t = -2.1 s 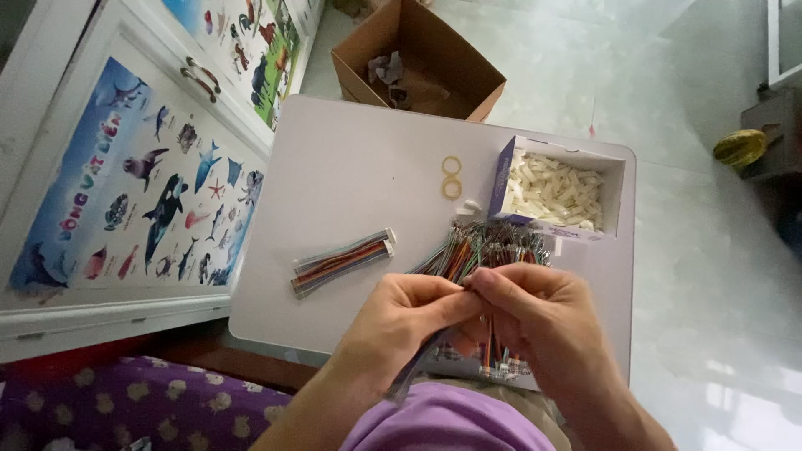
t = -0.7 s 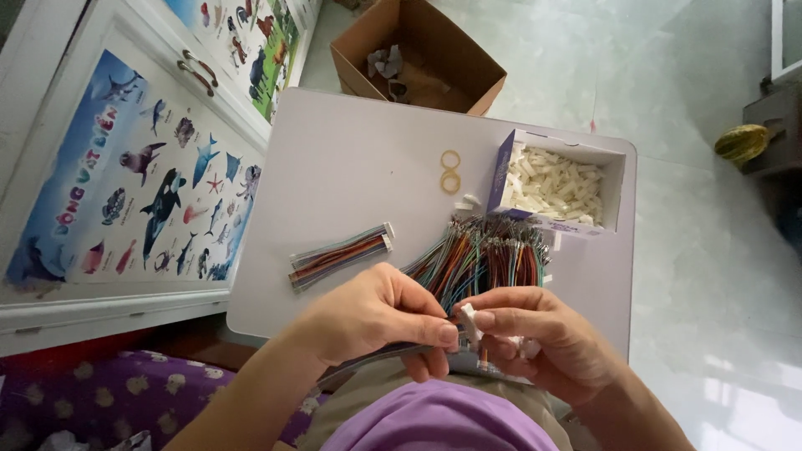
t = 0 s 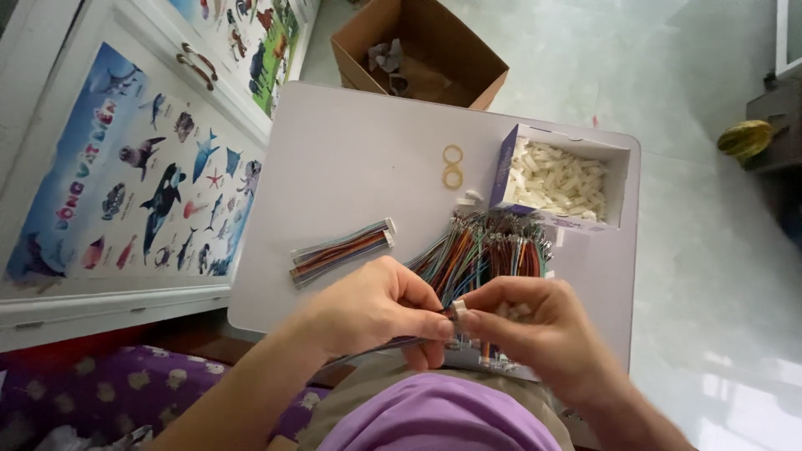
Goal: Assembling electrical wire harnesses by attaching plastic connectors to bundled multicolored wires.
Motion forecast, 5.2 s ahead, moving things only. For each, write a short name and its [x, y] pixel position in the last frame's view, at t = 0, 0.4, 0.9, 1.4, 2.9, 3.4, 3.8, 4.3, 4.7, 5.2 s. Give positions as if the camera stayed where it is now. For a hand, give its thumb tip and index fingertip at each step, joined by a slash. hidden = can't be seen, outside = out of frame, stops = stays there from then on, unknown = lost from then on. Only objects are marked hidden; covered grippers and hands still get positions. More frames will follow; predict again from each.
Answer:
multicolored wire bundle: [386, 345] [397, 347] [423, 333] [407, 317] [330, 242] stops
multicolored wire bundle: hidden hidden hidden hidden [537, 277] [535, 272] [509, 292] [471, 284] [453, 281] [449, 322]
white plastic connector: [459, 313] [454, 325] [452, 313] [450, 295] [372, 213] stops
left hand: [448, 328]/[441, 340] [440, 330]/[441, 345] [434, 316]/[436, 336] [444, 305]/[433, 332] [545, 357]/[548, 315] [547, 312]/[550, 297] [517, 340]/[533, 349] [485, 321]/[508, 335] [453, 259]/[471, 264] [468, 259]/[486, 262]
right hand: [467, 317]/[460, 310] [464, 323]/[456, 320] [460, 314]/[454, 312] [461, 301]/[453, 301] [550, 343]/[548, 346] [577, 310]/[555, 338] [553, 358]/[545, 377] [494, 352]/[495, 382] [477, 362]/[472, 387] [507, 331]/[484, 332]

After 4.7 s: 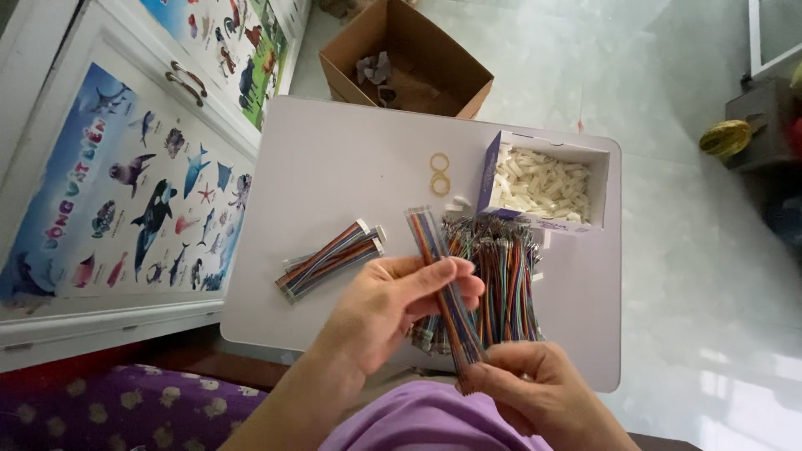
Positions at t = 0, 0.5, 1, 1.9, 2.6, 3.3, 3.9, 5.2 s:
multicolored wire bundle: [445, 291] [438, 332] [443, 355] [412, 358] [412, 369] [389, 372] [383, 367] [412, 329]
white plastic connector: hidden hidden hidden [481, 294] [453, 321] [465, 341] [455, 333] [444, 312]
left hand: [443, 269]/[461, 274] [455, 269]/[474, 272] [485, 317]/[489, 334] [449, 313]/[461, 325] [453, 333]/[463, 345] [449, 357]/[446, 369] [446, 351]/[441, 363] [439, 333]/[434, 354]
right hand: [471, 371]/[467, 396] [500, 338]/[477, 340] [517, 287]/[476, 291] [499, 285]/[465, 278] [481, 328]/[461, 311] [485, 338]/[467, 335] [468, 334]/[458, 330] [457, 325]/[451, 322]

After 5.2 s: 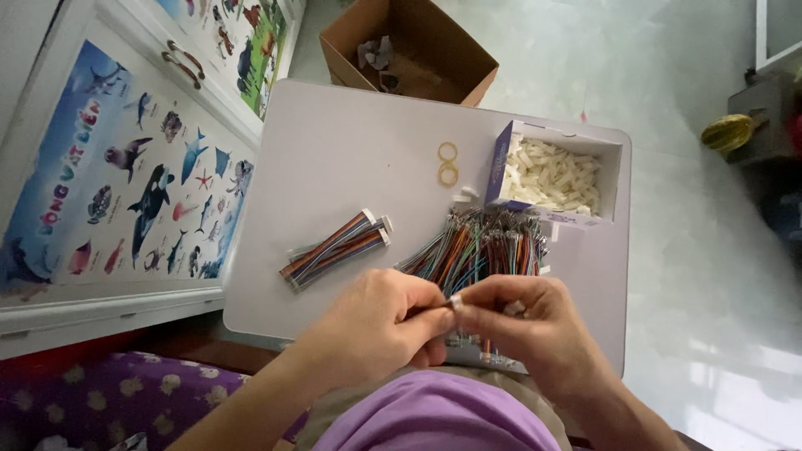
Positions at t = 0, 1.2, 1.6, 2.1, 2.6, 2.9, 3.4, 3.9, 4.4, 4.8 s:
multicolored wire bundle: [420, 319] [329, 224] stops
multicolored wire bundle: hidden [532, 279] [535, 284] [509, 267] [455, 239] [447, 261] [461, 346] [462, 354] [448, 341] [450, 340]
white plastic connector: [455, 303] [373, 197] stops
left hand: [447, 324]/[441, 345] [489, 346]/[472, 325] [517, 331]/[503, 331] [508, 310]/[510, 291] [488, 298]/[502, 296] [441, 232]/[461, 235] [499, 309]/[506, 321] [495, 312]/[506, 320] [487, 289]/[503, 307] [484, 293]/[499, 313]
right hand: [464, 316]/[457, 313] [564, 284]/[554, 298] [548, 310]/[542, 305] [523, 296]/[507, 321] [499, 320]/[486, 331] [489, 335]/[481, 353] [533, 263]/[486, 270] [511, 268]/[473, 288] [511, 259]/[483, 278] [510, 263]/[472, 283]

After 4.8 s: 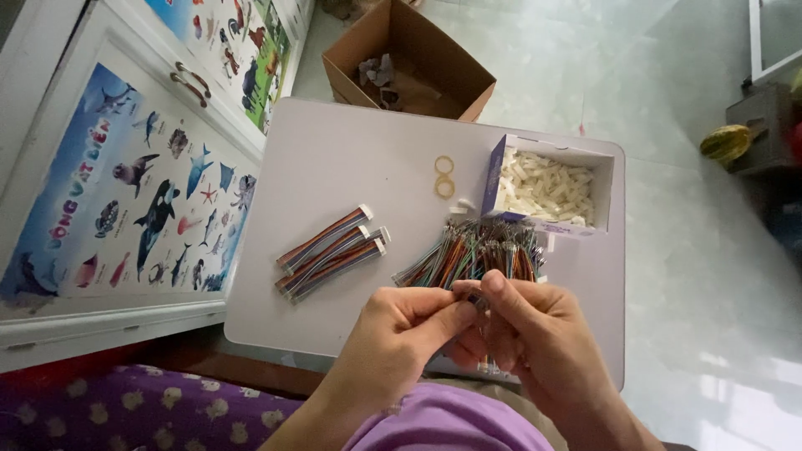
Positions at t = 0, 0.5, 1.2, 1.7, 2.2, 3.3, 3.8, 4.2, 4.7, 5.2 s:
multicolored wire bundle: [441, 351] [435, 357] [421, 374] [416, 382] [394, 383] [396, 373] [400, 372] [406, 370] [407, 342] [395, 333]
white plastic connector: hidden hidden [471, 310] [474, 338] [474, 354] [463, 343] [454, 341] [452, 343] [447, 330] [429, 324]
left hand: [472, 304]/[487, 324] [464, 311]/[480, 331] [456, 332]/[464, 348] [456, 351]/[466, 358] [450, 365]/[448, 380] [449, 357]/[444, 372] [448, 354]/[444, 369] [440, 349]/[438, 370] [436, 339]/[433, 359] [428, 337]/[417, 348]
right hand: [498, 274]/[462, 294] [493, 278]/[454, 302] [496, 304]/[478, 295] [481, 321]/[464, 326] [487, 347]/[468, 340] [474, 339]/[457, 332] [463, 346]/[454, 343] [462, 350]/[456, 344] [464, 329]/[457, 323] [448, 323]/[442, 319]

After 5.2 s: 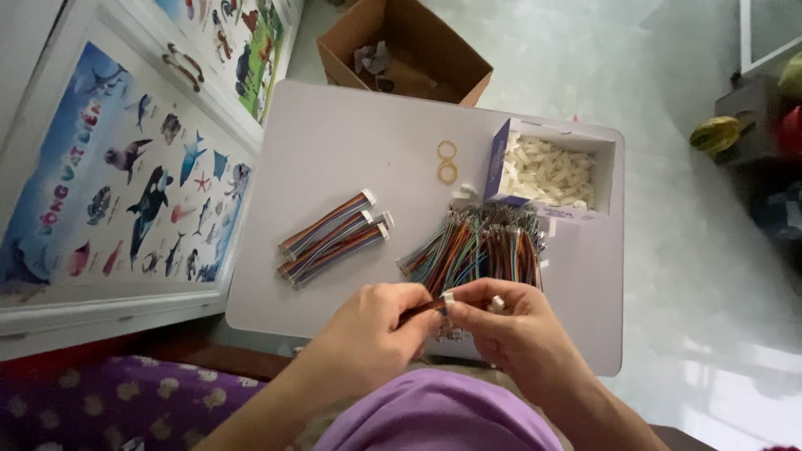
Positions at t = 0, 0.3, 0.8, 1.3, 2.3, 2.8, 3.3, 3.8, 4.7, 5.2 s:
multicolored wire bundle: [411, 314] [321, 231] [329, 219] stops
multicolored wire bundle: [426, 244] [426, 244] [416, 224] [485, 240] [510, 290] [505, 311] [507, 316] [485, 311] [463, 334] [461, 347]
white plastic connector: [449, 302] [367, 211] [382, 207] [405, 199] stops
white plastic connector: hidden hidden hidden hidden hidden hidden hidden hidden [506, 255] [502, 294]
left hand: [440, 320]/[429, 332] [358, 221]/[355, 213] [414, 225]/[411, 229] [473, 285]/[484, 264] [515, 235]/[521, 248] [542, 260]/[551, 265] [532, 270]/[535, 285] [511, 258]/[519, 278] [489, 291]/[497, 304] [498, 317]/[500, 330]
right hand: [458, 308]/[452, 305] [584, 249]/[550, 264] [474, 280]/[468, 249] [493, 275]/[479, 288] [546, 251]/[516, 276] [520, 251]/[503, 262] [532, 246]/[508, 263] [554, 216]/[508, 236] [502, 259]/[477, 246] [501, 289]/[488, 296]

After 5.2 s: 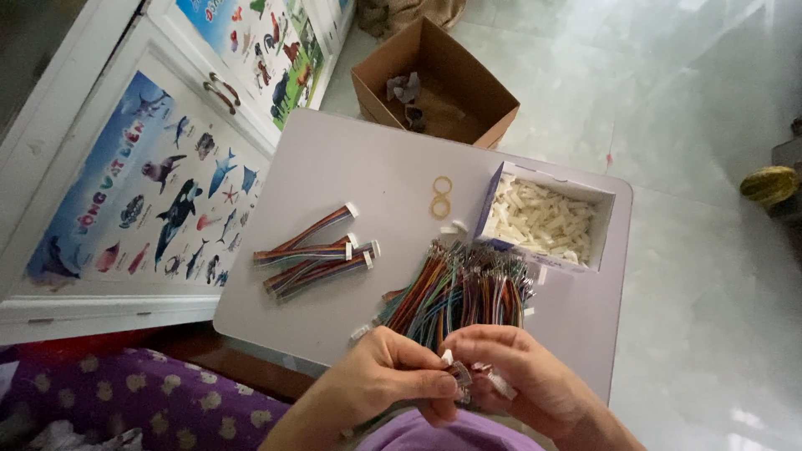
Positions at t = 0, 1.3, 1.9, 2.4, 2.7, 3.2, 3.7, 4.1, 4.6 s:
multicolored wire bundle: [401, 406] [328, 360] [419, 361] [404, 371] [392, 375] [390, 378] [384, 372] [401, 371] [415, 358]
white plastic connector: [360, 332] [419, 308] [438, 319] [459, 330] [472, 349] [470, 348] [462, 342] [456, 333] [450, 339]
white plastic connector: [447, 357] [362, 276] stops
left hand: [447, 378]/[451, 391] [335, 314]/[347, 314] [409, 300]/[426, 308] [452, 343]/[456, 356] [449, 354]/[449, 372] [452, 357]/[446, 376] [449, 352]/[446, 367] [451, 351]/[449, 360] [440, 347]/[437, 369]
right hand: [465, 345]/[452, 350] [429, 307]/[415, 314] [459, 317]/[445, 323] [476, 333]/[460, 325] [489, 340]/[470, 335] [486, 339]/[464, 330] [477, 339]/[460, 331] [467, 335]/[454, 327] [460, 345]/[453, 343]

